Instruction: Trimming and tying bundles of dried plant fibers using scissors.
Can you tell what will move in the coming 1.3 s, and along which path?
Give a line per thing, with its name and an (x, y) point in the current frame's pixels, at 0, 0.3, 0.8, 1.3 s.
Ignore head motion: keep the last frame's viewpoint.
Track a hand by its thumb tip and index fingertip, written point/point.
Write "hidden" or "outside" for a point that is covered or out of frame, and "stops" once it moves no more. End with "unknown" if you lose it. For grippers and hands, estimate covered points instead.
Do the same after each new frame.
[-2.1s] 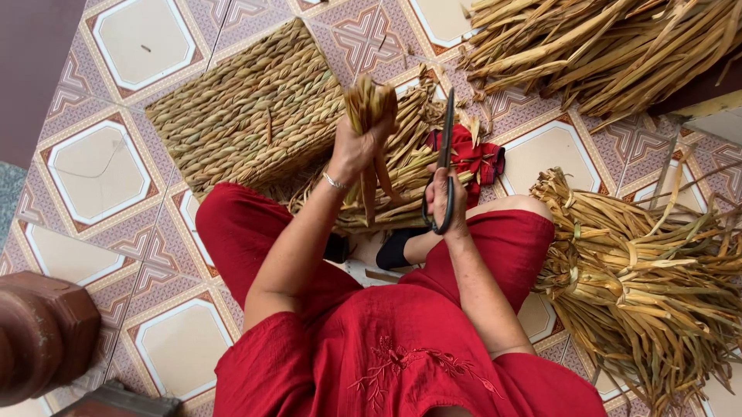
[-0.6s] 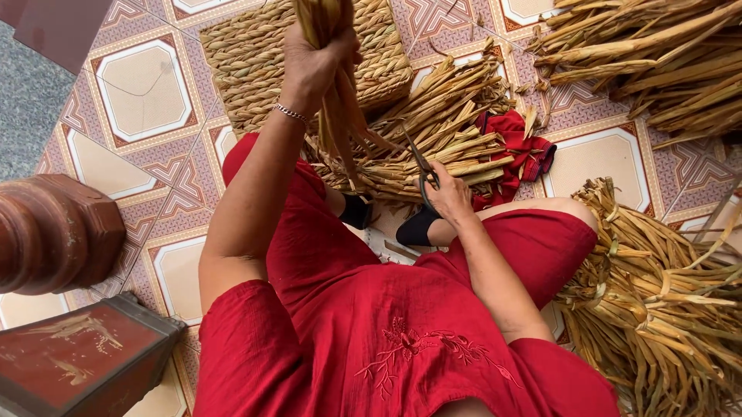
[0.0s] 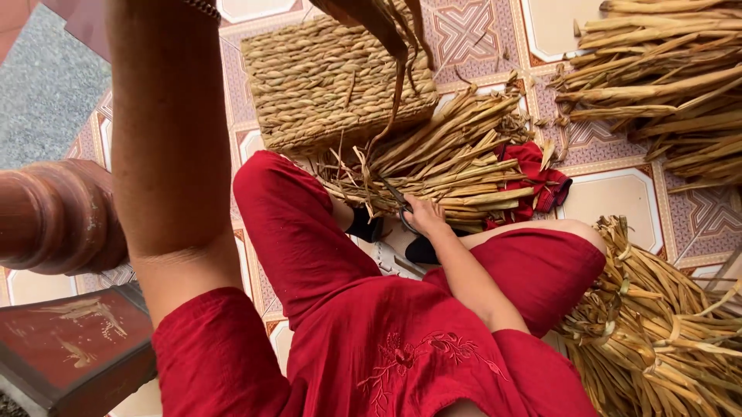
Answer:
large black scissors: (395, 195) (447, 195) (481, 157) (493, 159)
small bunch of long dried stalks: (392, 46) (408, 25) outside outside
right hand: (402, 214)/(406, 196) (437, 210)/(453, 195) (472, 174)/(486, 148) (488, 183)/(493, 157)

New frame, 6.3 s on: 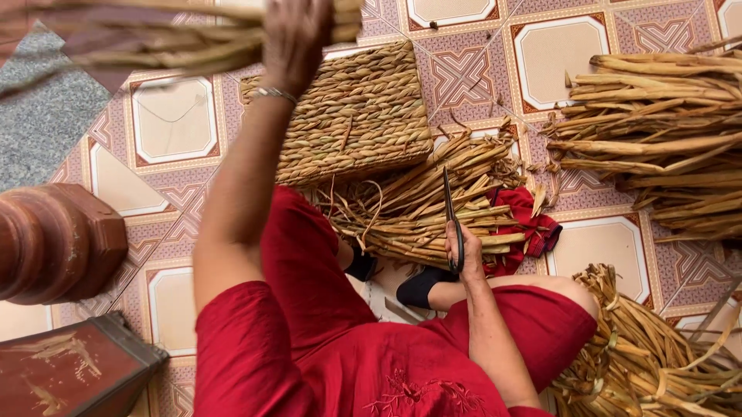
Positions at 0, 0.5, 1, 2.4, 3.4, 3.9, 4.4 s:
large black scissors: (451, 218) (452, 194) (461, 199) (596, 207) (610, 210) (606, 213) (578, 214)
small bunch of long dried stalks: hidden (322, 93) (333, 99) (366, 97) stops
thick bunch of dried stalks: (417, 199) (417, 199) (417, 199) (431, 205) (438, 180) (431, 194) (423, 190)
right hand: (451, 223)/(445, 235) (454, 202)/(443, 204) (465, 206)/(453, 208) (595, 214)/(573, 209) (614, 214)/(591, 209) (609, 214)/(588, 211) (583, 219)/(558, 213)

